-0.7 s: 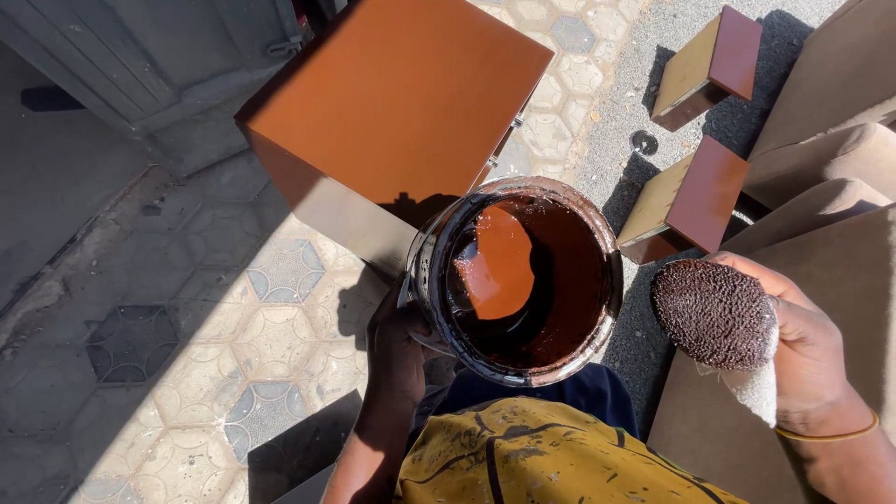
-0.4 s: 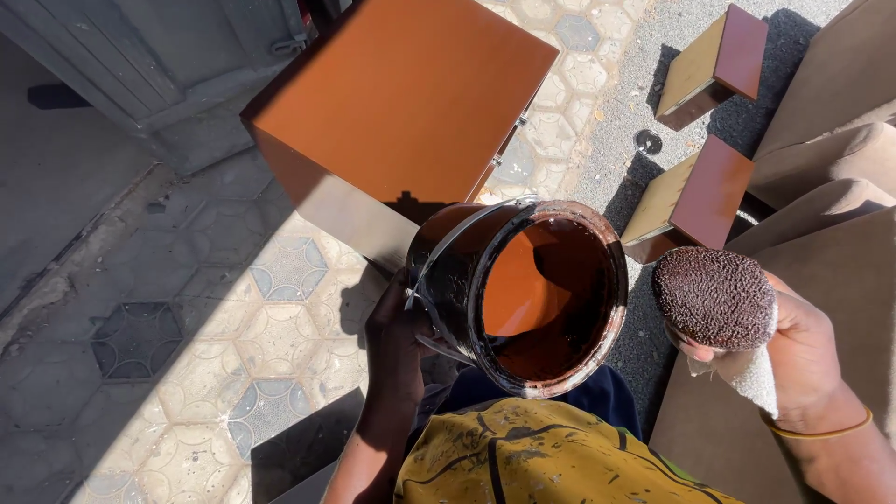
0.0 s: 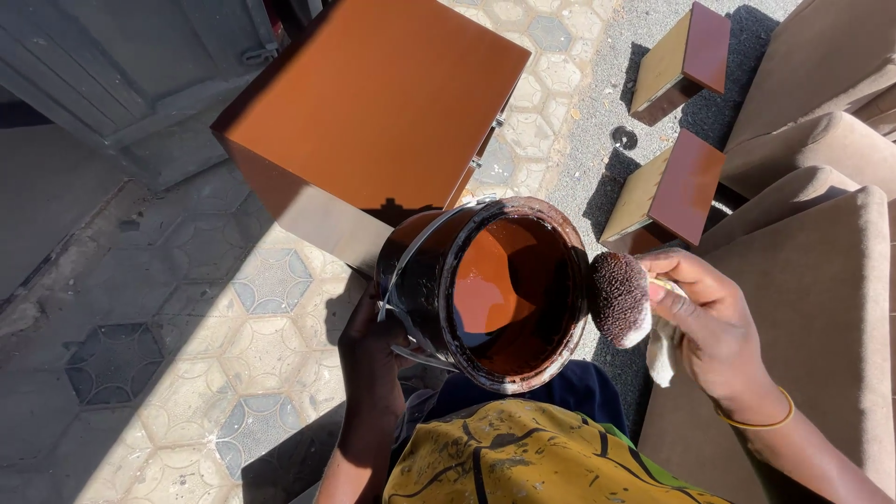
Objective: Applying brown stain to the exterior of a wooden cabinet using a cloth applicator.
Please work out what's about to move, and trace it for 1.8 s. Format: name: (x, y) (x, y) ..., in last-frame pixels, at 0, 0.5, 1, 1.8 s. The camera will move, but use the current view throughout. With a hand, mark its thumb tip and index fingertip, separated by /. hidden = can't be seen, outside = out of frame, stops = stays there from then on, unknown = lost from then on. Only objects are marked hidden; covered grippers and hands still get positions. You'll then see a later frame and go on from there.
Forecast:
metal can of brown stain: (484, 293) (450, 299) (470, 314) (498, 322)
stained white cloth applicator pad: (626, 302) (574, 334) (546, 314) (503, 321)
left hand: (406, 334)/(399, 271) (381, 344)/(369, 292) (402, 358)/(399, 307) (428, 367)/(424, 315)
right hand: (651, 284)/(627, 277) (574, 340)/(573, 335) (550, 318)/(541, 294) (516, 323)/(525, 320)

